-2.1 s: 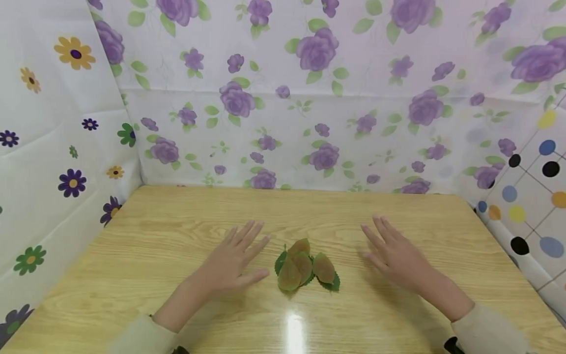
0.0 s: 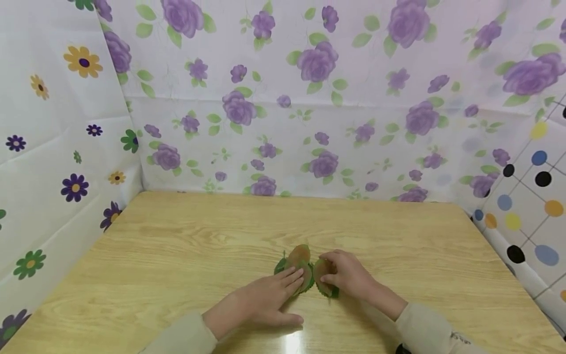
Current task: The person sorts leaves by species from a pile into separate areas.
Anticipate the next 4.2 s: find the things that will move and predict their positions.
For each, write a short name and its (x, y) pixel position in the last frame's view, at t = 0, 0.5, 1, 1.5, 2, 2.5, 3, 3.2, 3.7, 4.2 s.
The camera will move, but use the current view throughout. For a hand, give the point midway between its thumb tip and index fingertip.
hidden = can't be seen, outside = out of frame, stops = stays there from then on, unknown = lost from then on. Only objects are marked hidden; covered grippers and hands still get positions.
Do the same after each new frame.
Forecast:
orange-green leaf: (322, 272) (327, 264) (342, 242) (364, 239) (400, 239) (421, 244) stops
right hand: (316, 266) (324, 255) (340, 235) (362, 227) (399, 229) (417, 233) (424, 236) stops

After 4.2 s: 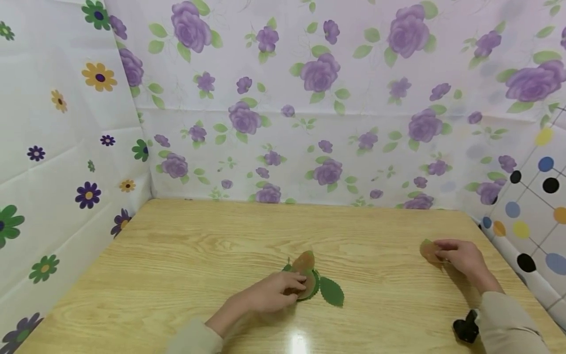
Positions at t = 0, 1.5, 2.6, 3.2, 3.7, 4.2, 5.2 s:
pointed orange-green leaf: hidden (287, 284) (289, 276) (317, 249) (345, 238) (371, 233) (400, 250)
left hand: (300, 287) (284, 279) (280, 266) (306, 240) (334, 232) (358, 229) (386, 246)

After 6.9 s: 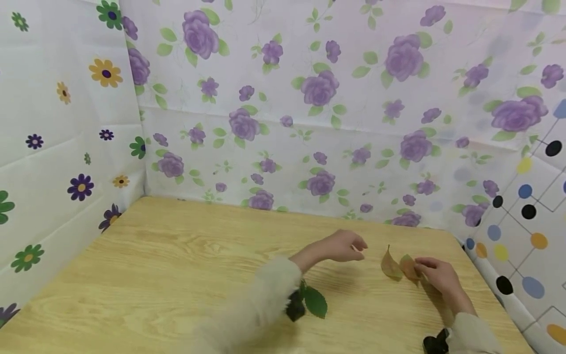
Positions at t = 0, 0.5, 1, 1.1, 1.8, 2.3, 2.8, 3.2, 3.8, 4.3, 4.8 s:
orange-green leaf: (288, 293) (288, 293) (288, 293) (288, 293) (288, 293) (288, 293) (287, 300) (290, 299) (294, 292) (307, 274) (332, 257)
left hand: (359, 250) (305, 256) (289, 262) (286, 263) (286, 266) (288, 271) (290, 278) stops
right hand: (409, 259) (412, 252) (356, 250) (342, 256) (291, 296) (289, 299) (287, 292) (288, 286) (295, 274) (306, 256) (330, 242)

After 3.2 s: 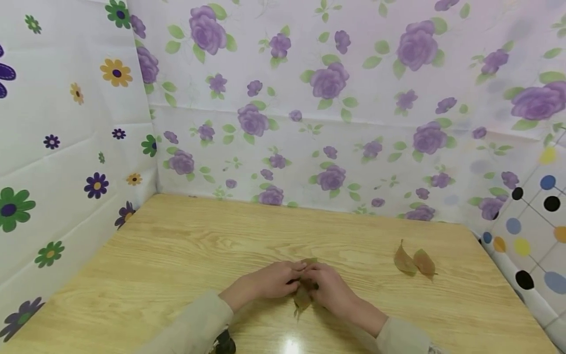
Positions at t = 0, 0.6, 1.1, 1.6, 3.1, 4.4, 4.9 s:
orange-green leaf: (302, 294) (306, 287) (319, 269) (344, 252) (383, 255) stops
left hand: (301, 274) (303, 274) (302, 272) (301, 273) (301, 273) (299, 259) (294, 250)
right hand: (301, 281) (307, 269) (318, 251) (341, 237) (380, 245) stops

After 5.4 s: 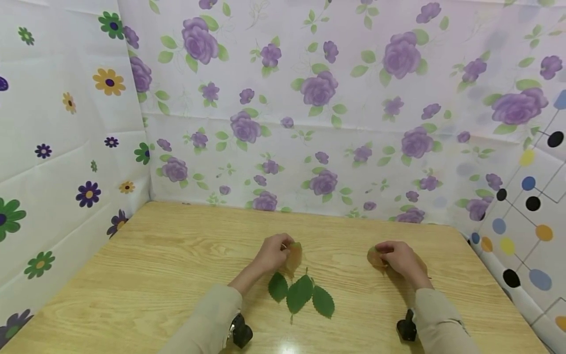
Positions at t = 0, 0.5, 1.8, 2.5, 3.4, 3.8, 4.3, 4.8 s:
orange-green leaf: (294, 256) (310, 250) (351, 252) (359, 251) stops
left hand: (289, 246) (303, 243) (338, 246) (345, 245) (345, 245) (351, 249) (330, 264) (307, 268)
right hand: (373, 249) (374, 250) (372, 249) (373, 249) (373, 250) (372, 249) (373, 246) (350, 247)

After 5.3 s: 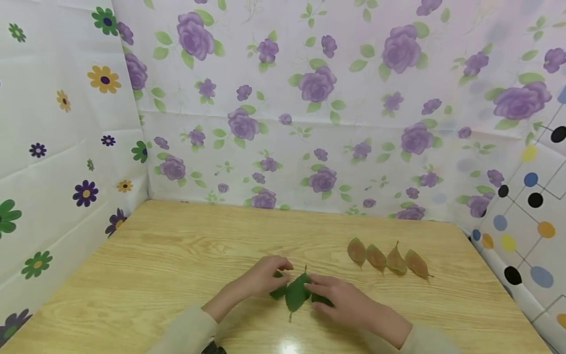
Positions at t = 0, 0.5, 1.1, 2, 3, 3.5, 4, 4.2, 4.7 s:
small green leaf: (278, 289) (277, 284) (278, 286) (276, 283) (251, 255) (232, 245) (223, 246) stops
left hand: (288, 272) (274, 273) (276, 278) (275, 273) (248, 246) (228, 238) (219, 241) stops
right hand: (305, 292) (298, 301) stops

